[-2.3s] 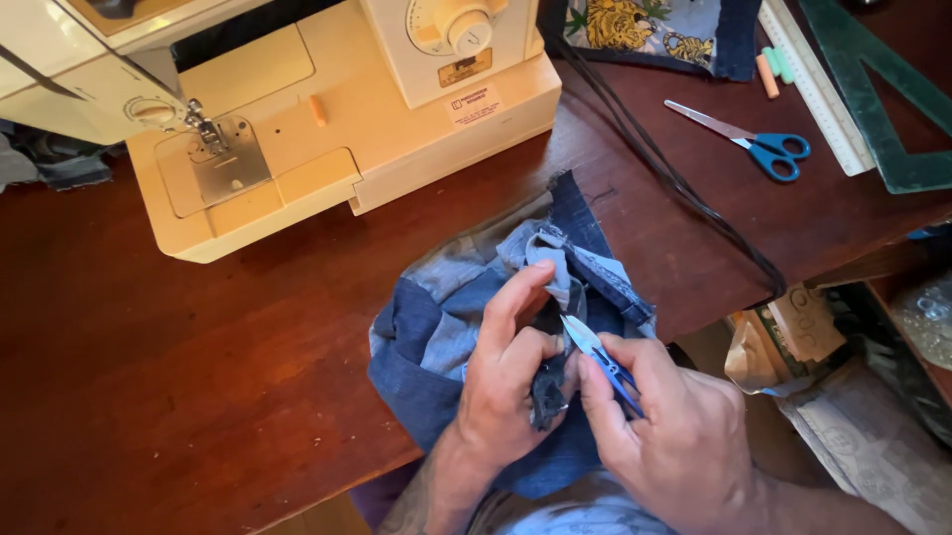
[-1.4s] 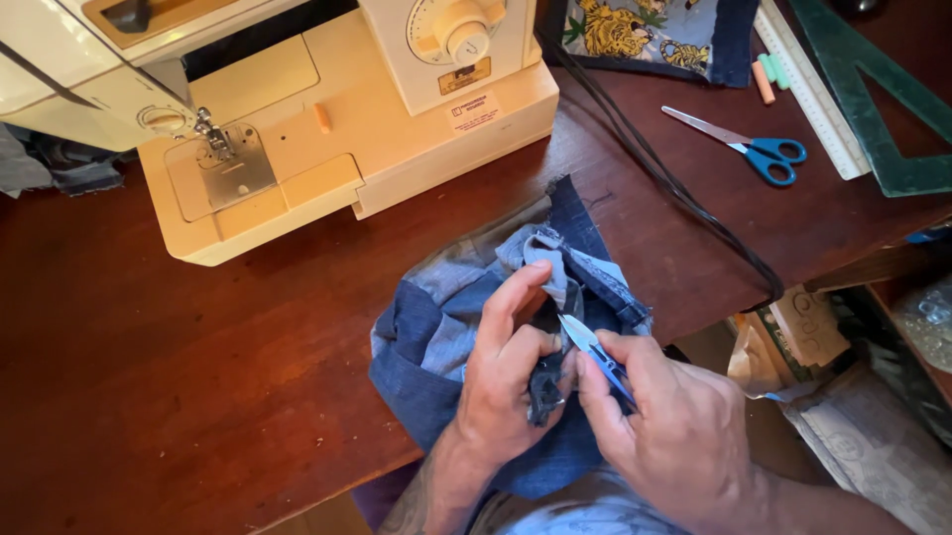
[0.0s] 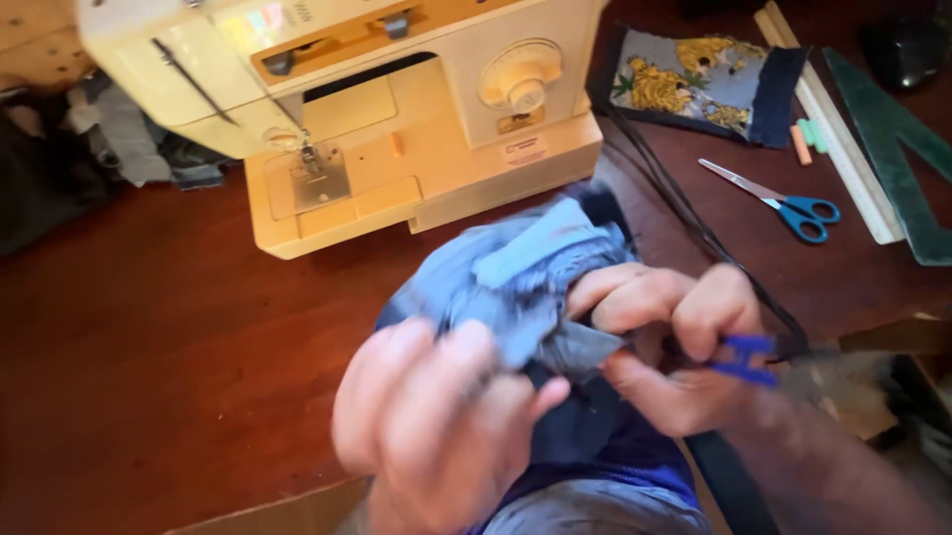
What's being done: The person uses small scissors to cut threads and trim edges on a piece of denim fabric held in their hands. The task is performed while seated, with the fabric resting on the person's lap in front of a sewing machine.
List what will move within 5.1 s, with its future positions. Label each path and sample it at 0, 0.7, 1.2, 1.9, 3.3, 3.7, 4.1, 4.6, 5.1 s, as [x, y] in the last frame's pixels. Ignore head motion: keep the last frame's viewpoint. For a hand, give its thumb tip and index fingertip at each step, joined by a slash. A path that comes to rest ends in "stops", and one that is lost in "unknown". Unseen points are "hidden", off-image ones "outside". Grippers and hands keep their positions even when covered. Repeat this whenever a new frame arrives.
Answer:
patchwork denim fabric piece: [513, 305] [452, 348] [410, 337] [415, 342] [443, 323] stops
small blue thread snips: [736, 358] [769, 432] [723, 402] [672, 286] [566, 405] [591, 382] [596, 344] [618, 432] [578, 416]
left hand: [559, 392]/[516, 377] [459, 395]/[467, 415] [513, 406]/[425, 401] [549, 425]/[534, 426] [526, 380]/[515, 389] [512, 375]/[521, 385] [497, 371]/[501, 398] [508, 373]/[506, 387] [517, 385]/[514, 393]
right hand: [603, 357]/[695, 339] [638, 388]/[719, 392] [608, 372]/[677, 372] [598, 323]/[651, 311] [579, 415]/[555, 433] [582, 377]/[554, 346] [558, 353]/[555, 328] [602, 447]/[590, 421] [573, 429]/[578, 430]

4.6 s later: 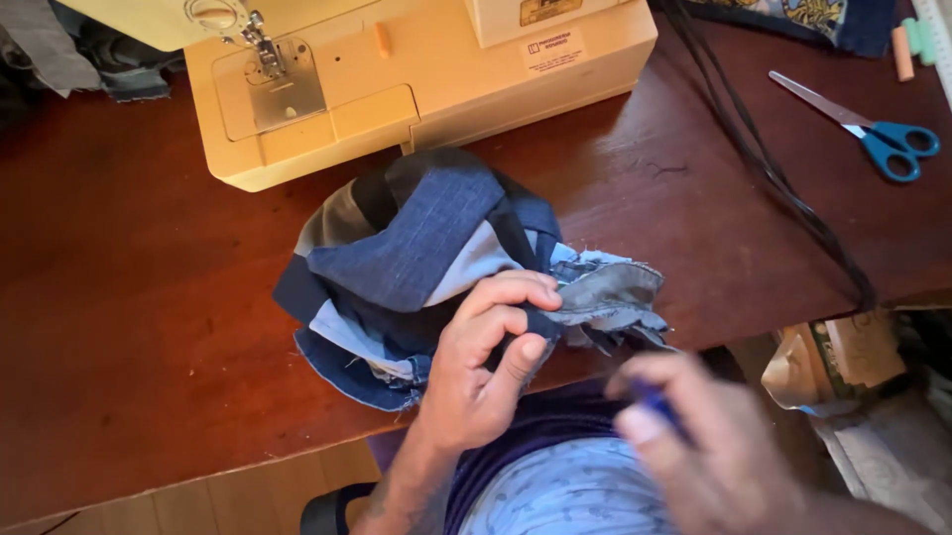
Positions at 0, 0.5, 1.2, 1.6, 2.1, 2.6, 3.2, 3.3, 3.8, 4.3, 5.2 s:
small blue thread snips: [652, 398] [603, 378] [606, 372] [652, 392] [634, 321] [621, 370] [614, 364] [615, 363] [643, 371] [646, 305] [619, 371]
left hand: [533, 340]/[525, 351] [544, 354]/[536, 359] [548, 356]/[541, 357] [550, 359]/[538, 364] [551, 366]/[547, 367] [558, 345]/[552, 352] [558, 352]/[553, 354] [558, 351]/[552, 356] [556, 356]/[549, 358] [555, 375]/[552, 371] [560, 356]/[557, 355]
right hand: [634, 416]/[617, 383] [598, 394]/[601, 392] [596, 381]/[599, 388] [613, 412]/[634, 363] [650, 320]/[605, 287] [618, 388]/[618, 388] [605, 373]/[607, 380] [602, 370]/[608, 381] [614, 394]/[627, 367] [662, 301]/[618, 268] [608, 384]/[613, 378]

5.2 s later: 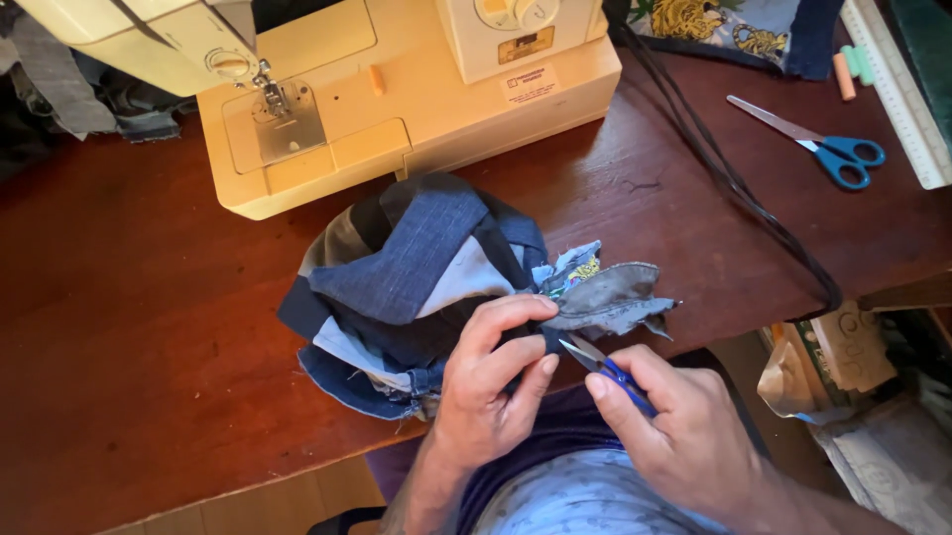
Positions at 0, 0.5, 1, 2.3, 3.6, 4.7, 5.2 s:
small blue thread snips: [608, 373] [610, 371] [606, 364] [624, 295] [601, 334] [590, 334] [602, 335]
left hand: [549, 355]/[548, 356] [550, 352]/[547, 356] [551, 353]/[544, 360] [577, 373]/[564, 388] stops
right hand: [598, 385]/[604, 381] [600, 380]/[605, 385] [596, 372]/[595, 366] [633, 297]/[590, 274] [629, 354]/[607, 312] [623, 357]/[588, 317] [628, 346]/[604, 309]

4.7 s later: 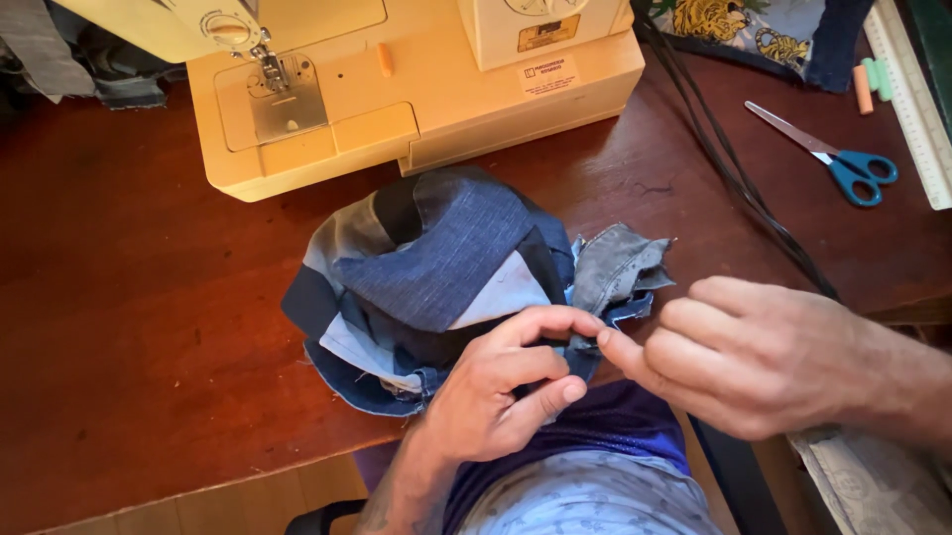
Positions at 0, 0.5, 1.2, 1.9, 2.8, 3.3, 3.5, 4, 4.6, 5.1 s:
left hand: [580, 385]/[563, 395] [578, 386]/[567, 394] [579, 387]/[566, 397] [581, 388]/[565, 398] [575, 395]/[556, 405] [577, 397]/[558, 405] [575, 397]/[555, 405] [575, 398]/[556, 407] stops
right hand: [632, 371]/[597, 327] [635, 359]/[614, 319] [637, 360]/[614, 326] [625, 352]/[612, 326] [634, 371]/[620, 325] [629, 370]/[610, 333] [634, 369]/[611, 332] [628, 364]/[602, 333] [639, 370]/[616, 333] [634, 365]/[603, 330]

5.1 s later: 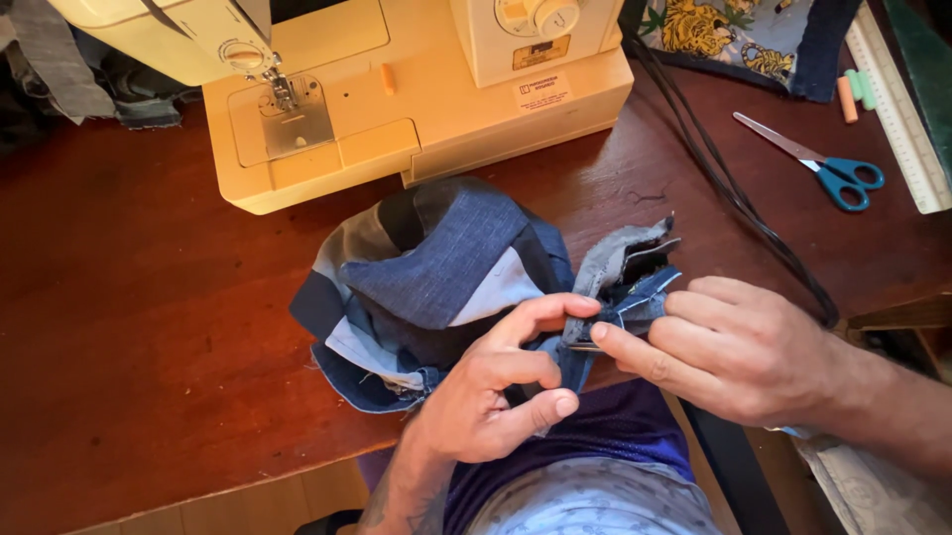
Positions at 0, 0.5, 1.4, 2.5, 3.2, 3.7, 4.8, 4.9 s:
small blue thread snips: [592, 348] [583, 347] [593, 343] [588, 351] [583, 348] hidden [647, 393] [640, 410]
left hand: [572, 399]/[555, 412] [572, 402]/[553, 415] [574, 404]/[560, 415] [574, 404]/[554, 421] [576, 409]/[551, 423] [577, 409]/[551, 422] [538, 371]/[513, 396] [530, 366]/[548, 355]
right hand: [628, 365]/[597, 331] [627, 362]/[594, 336] [619, 363]/[602, 324] [629, 365]/[596, 334] [629, 361]/[592, 325] [622, 355]/[589, 333] [681, 351]/[675, 348] [671, 371]/[656, 367]

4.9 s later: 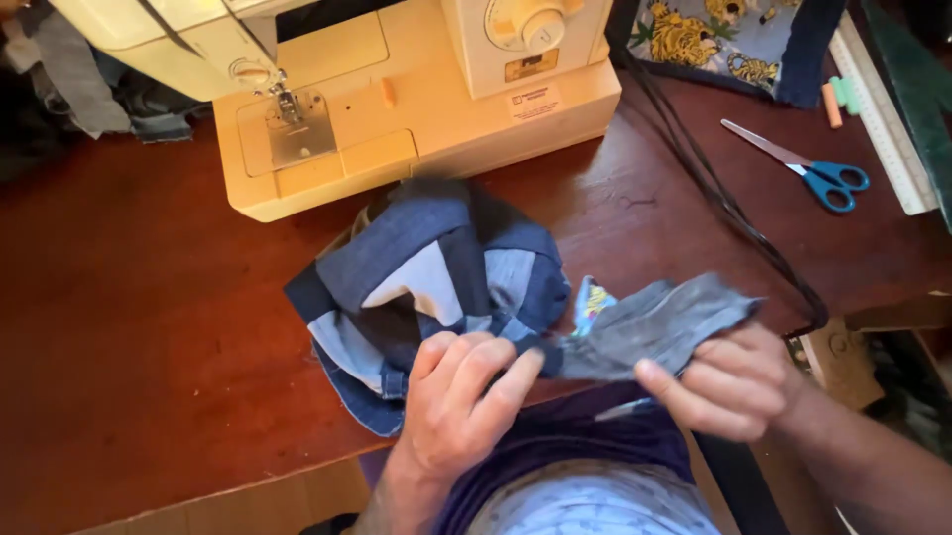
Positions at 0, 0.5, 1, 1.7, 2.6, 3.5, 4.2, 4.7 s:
small blue thread snips: [628, 409] [615, 377] [591, 289] [674, 260] [593, 257] [572, 343] [561, 342] hidden
left hand: [519, 365]/[537, 354] [547, 366]/[547, 342] [540, 377]/[543, 380] [538, 337]/[547, 347] [566, 368]/[581, 322] [570, 377]/[581, 321] [570, 379]/[584, 320] [567, 385]/[580, 313]
right hand: [658, 371]/[643, 367] [609, 346]/[582, 323] [561, 312]/[556, 312] [643, 256]/[644, 264] [589, 263]/[569, 246] [613, 335]/[581, 324] [598, 348]/[573, 318] [596, 344]/[567, 318]

